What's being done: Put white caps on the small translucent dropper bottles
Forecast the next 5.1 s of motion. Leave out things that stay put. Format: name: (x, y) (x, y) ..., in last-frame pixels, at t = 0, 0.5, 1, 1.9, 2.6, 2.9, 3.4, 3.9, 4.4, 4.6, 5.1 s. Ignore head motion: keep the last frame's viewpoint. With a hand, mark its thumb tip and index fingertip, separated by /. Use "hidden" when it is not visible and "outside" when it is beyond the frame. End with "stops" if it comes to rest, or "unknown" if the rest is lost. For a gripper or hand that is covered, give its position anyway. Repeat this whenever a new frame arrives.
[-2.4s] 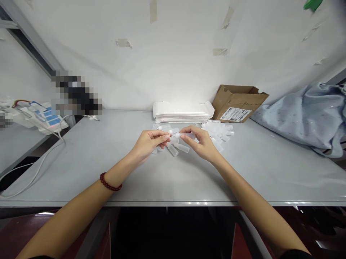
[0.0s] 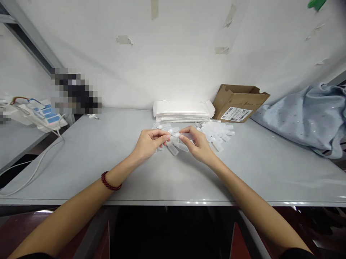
left hand: (172, 136)/(171, 139) (171, 137)/(171, 140) (172, 137)/(171, 141) (172, 135)/(172, 140) (173, 137)/(171, 142) (173, 138)/(172, 143) (171, 134)/(171, 141) (172, 136)/(170, 140) (160, 130)/(161, 129) stops
right hand: (180, 135)/(179, 136) (179, 137)/(179, 137) (179, 137)/(179, 137) (180, 135)/(180, 135) (179, 137)/(180, 137) (179, 137)/(179, 138) (180, 135)/(180, 135) (177, 136)/(178, 135) (200, 129)/(196, 129) (200, 132)/(198, 134) (197, 128)/(197, 129)

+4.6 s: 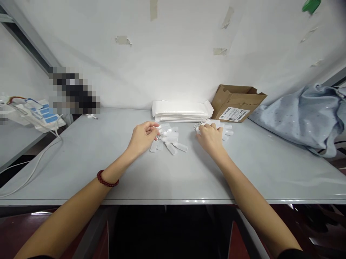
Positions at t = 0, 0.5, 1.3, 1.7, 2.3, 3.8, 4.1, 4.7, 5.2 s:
small translucent dropper bottle with white cap: (201, 129) (196, 127) (178, 135) (178, 135) (178, 135) (178, 136) (178, 136) (181, 133) (180, 134)
left hand: (158, 131)/(160, 127) (160, 131)/(161, 129) (162, 124)/(164, 131) (162, 124)/(163, 132) (166, 127)/(168, 131) (168, 131)/(167, 139) stops
right hand: (199, 132)/(197, 133) (196, 128)/(195, 129) (180, 139)/(178, 135) (179, 139)/(178, 135) (179, 138)/(177, 135) (179, 138)/(177, 136) (178, 138)/(177, 137) (180, 135)/(180, 132) (179, 137)/(179, 133)

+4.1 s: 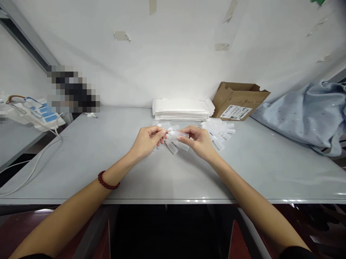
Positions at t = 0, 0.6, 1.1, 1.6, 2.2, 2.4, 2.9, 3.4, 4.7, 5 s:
left hand: (169, 131)/(167, 139) (166, 128)/(164, 135) (167, 131)/(164, 138) (168, 133)/(165, 140) (168, 134)/(165, 141) (168, 135)/(165, 143) (168, 132)/(166, 140) (168, 136)/(166, 141) (162, 129)/(162, 128) (164, 131)/(165, 130)
right hand: (178, 137)/(178, 136) (181, 134)/(180, 130) (179, 136)/(179, 132) (179, 138)/(179, 135) (179, 139)/(179, 136) (179, 139)/(179, 136) (179, 137)/(179, 134) (176, 140)/(176, 137) (204, 127)/(203, 123) (197, 122)/(196, 121)

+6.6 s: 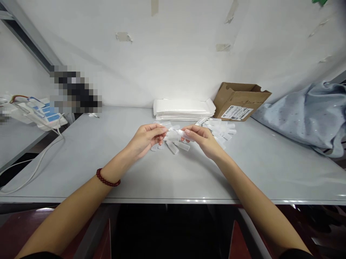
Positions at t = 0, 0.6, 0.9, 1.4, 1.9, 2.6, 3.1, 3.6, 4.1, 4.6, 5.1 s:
right hand: (185, 130)/(180, 134) (181, 134)/(179, 131) stops

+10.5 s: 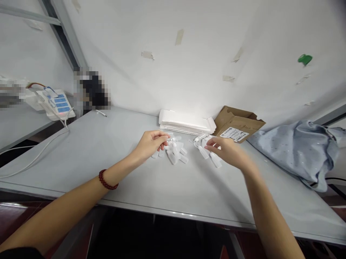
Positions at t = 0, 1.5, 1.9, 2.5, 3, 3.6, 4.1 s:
left hand: (169, 139)/(171, 140) (178, 148)/(177, 151) (178, 149)/(178, 148) (180, 151)/(179, 152) (180, 151)/(180, 153) (180, 153)/(179, 155) (179, 154)/(180, 157)

